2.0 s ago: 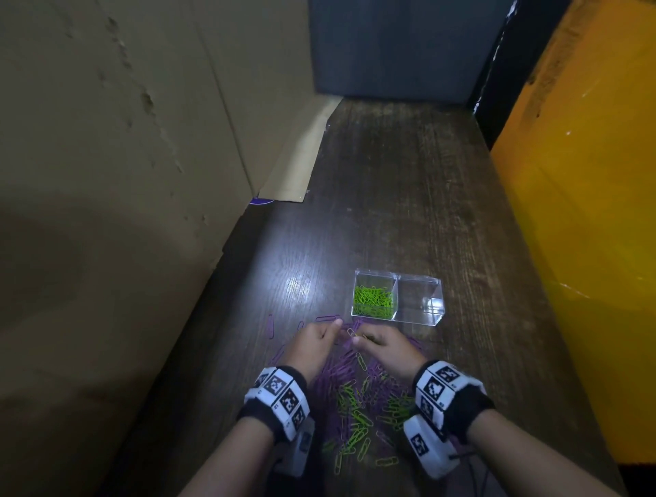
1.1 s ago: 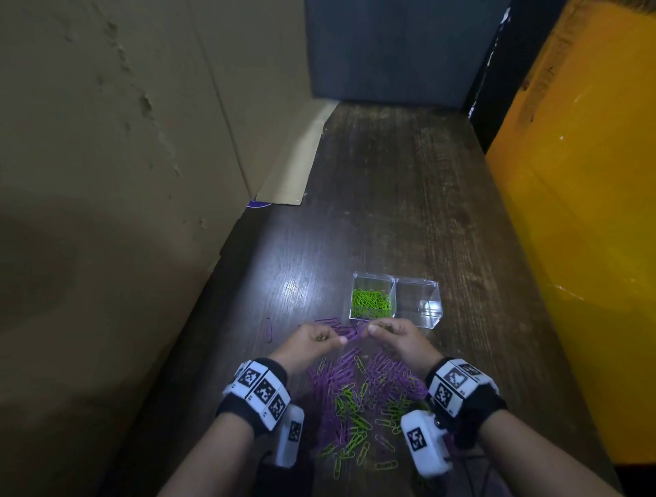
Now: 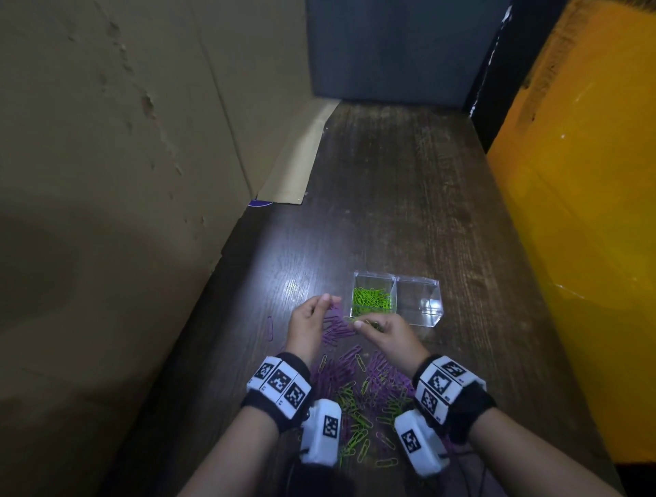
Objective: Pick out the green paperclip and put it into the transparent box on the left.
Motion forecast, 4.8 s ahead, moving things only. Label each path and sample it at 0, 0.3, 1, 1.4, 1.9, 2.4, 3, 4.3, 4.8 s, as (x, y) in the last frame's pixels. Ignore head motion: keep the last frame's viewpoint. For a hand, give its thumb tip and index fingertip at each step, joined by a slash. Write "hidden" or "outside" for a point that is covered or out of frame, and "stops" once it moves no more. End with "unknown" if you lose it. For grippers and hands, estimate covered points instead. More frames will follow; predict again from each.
small bunch of green paperclips: (370, 325) (375, 315) (377, 317) (382, 317) (380, 318) (376, 317) (378, 309) hidden (382, 310)
tangle of purple paperclips: (335, 324) (339, 327) (352, 323) (357, 332) (354, 327) (349, 326) (350, 310) hidden hidden
left hand: (326, 295)/(339, 299) (306, 296)/(323, 295) (347, 314)/(354, 329) (352, 324)/(359, 322) (349, 323)/(358, 325) (341, 319)/(348, 323) (341, 303)/(351, 305) (330, 302)/(344, 298) (356, 308)/(339, 307)
right hand: (353, 323)/(345, 328) (357, 312)/(347, 320) (365, 316)/(353, 319) (369, 316)/(359, 320) (372, 316)/(364, 314) (373, 317)/(365, 312) (376, 305)/(368, 316) (359, 316)/(360, 333) (362, 309)/(355, 315)

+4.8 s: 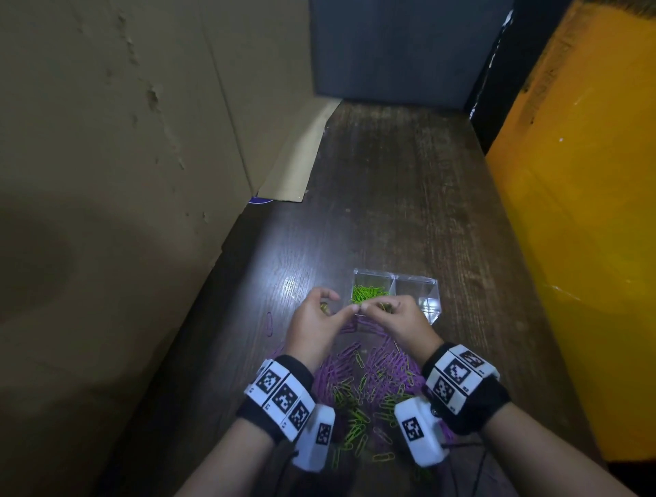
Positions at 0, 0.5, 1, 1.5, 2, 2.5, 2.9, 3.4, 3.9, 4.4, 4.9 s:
small bunch of green paperclips: (381, 306) (362, 307) (363, 307) (363, 308) (364, 308) hidden hidden hidden hidden hidden hidden
left hand: (356, 304)/(340, 303) (353, 302)/(351, 309) (341, 312)/(337, 317) (359, 301)/(353, 309) (345, 297)/(359, 310) (327, 307)/(329, 322) (314, 331)/(298, 358) (356, 269)/(363, 275) (363, 264)/(366, 269) (318, 325)/(329, 309) (319, 322)/(320, 320)
right hand: (361, 305)/(354, 311) (368, 303)/(369, 316) (373, 311)/(378, 323) (375, 300)/(378, 312) (355, 297)/(360, 315) (381, 320)/(373, 334) (398, 334)/(399, 347) (380, 287)/(383, 284) (402, 269)/(394, 273) (392, 327)/(383, 331) (399, 342)/(400, 332)

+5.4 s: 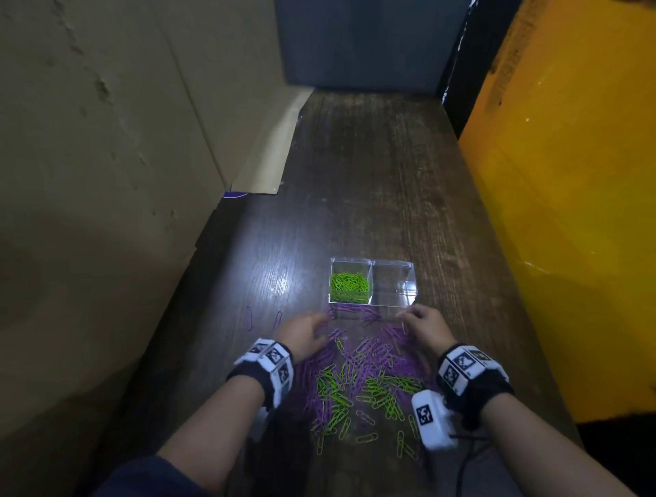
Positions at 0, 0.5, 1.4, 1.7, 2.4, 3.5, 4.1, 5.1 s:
bunch of green paperclips: hidden hidden hidden hidden hidden hidden (410, 333) (375, 323)
left hand: (325, 331)/(329, 325) (330, 339)/(332, 337) (316, 322)/(319, 324) (327, 331)/(331, 323) (357, 331)/(351, 334) (375, 346)/(356, 324) (335, 325)/(346, 329) (324, 324)/(320, 325)
right hand: (405, 318)/(397, 320) (386, 347)/(396, 351) (398, 341)/(402, 350) (384, 360)/(392, 364) (407, 352)/(411, 360) (398, 350)/(406, 352) (401, 315)/(402, 320) (369, 331)/(373, 331)

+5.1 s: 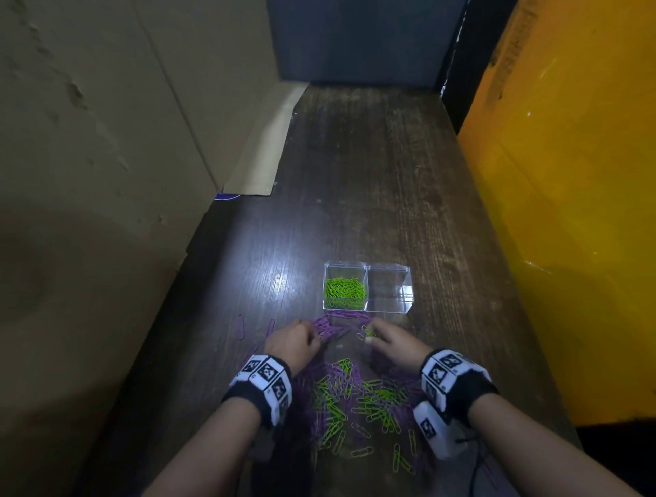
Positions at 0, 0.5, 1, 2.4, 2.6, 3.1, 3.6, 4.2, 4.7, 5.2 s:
bunch of green paperclips: (370, 331) (398, 360) hidden hidden hidden hidden hidden (365, 358) (394, 396) hidden
left hand: (318, 333)/(314, 333) (295, 332)/(308, 337) (343, 341)/(336, 350) (318, 339)/(320, 350) (320, 362)/(307, 355) (277, 337)/(278, 358) (325, 341)/(328, 345) (325, 354)/(322, 350) (322, 370)/(315, 377) (310, 357)/(317, 364)
right hand: (365, 339)/(369, 339) (383, 337)/(384, 350) (362, 349)/(366, 340) (342, 378)/(346, 362) (335, 384)/(342, 356) (337, 366)/(343, 372) (348, 358)/(358, 367) (352, 359)/(357, 366) (377, 405)/(384, 399) (370, 384)/(370, 369)

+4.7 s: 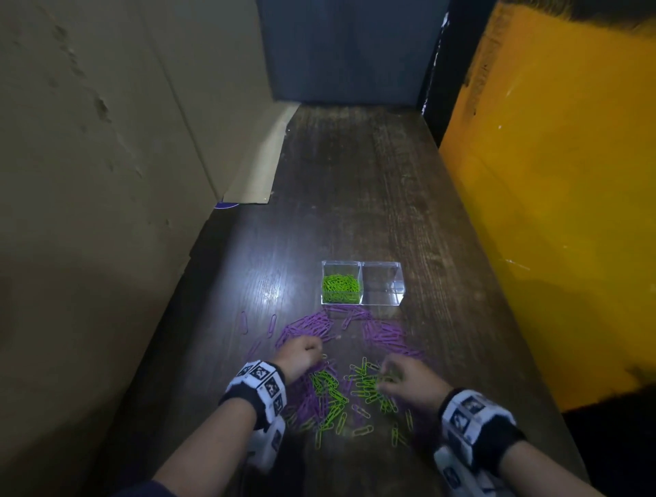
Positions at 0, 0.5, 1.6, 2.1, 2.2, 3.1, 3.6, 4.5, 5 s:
bunch of green paperclips: (391, 377) hidden hidden (371, 326) (380, 336) (370, 349) (364, 357) hidden hidden
left hand: (323, 356)/(317, 362) (311, 347)/(318, 351) (326, 358)/(322, 353) (309, 336)/(319, 340) (302, 345)/(317, 353) (335, 392)/(333, 383) (293, 360)/(288, 375) (307, 361)/(294, 368) (303, 346)/(301, 341)
right hand: (375, 387)/(382, 379) (367, 370)/(367, 357) (359, 374)/(356, 359) (375, 334)/(376, 338) (381, 341)/(375, 340) (353, 386)/(353, 378) (365, 347)/(357, 353) (343, 346)/(347, 343) (325, 368)/(327, 355)

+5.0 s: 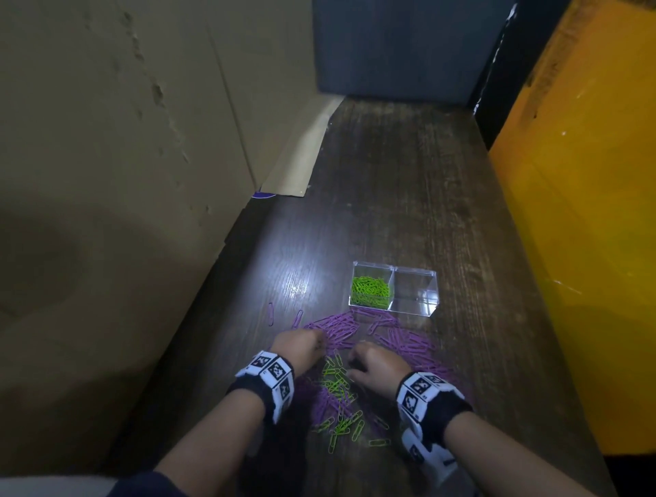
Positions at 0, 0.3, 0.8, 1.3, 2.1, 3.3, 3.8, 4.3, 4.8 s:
bunch of green paperclips: hidden (337, 372) (335, 375) (333, 376) (314, 325) (376, 269) hidden hidden hidden
left hand: (326, 346)/(324, 340) (332, 380)/(334, 350) (321, 379)/(313, 367) (330, 371)/(323, 358) (317, 330)/(322, 343) (378, 272)/(380, 272) (338, 308)/(344, 298) (308, 309)/(317, 306) (302, 365)/(310, 353)
right hand: (346, 372)/(350, 358) (336, 397)/(341, 358) (341, 394)/(330, 357) (337, 380)/(338, 359) (372, 334)/(358, 341) (444, 329)/(436, 326) (392, 382)/(389, 361) (404, 350)/(401, 345) (384, 356)/(382, 351)

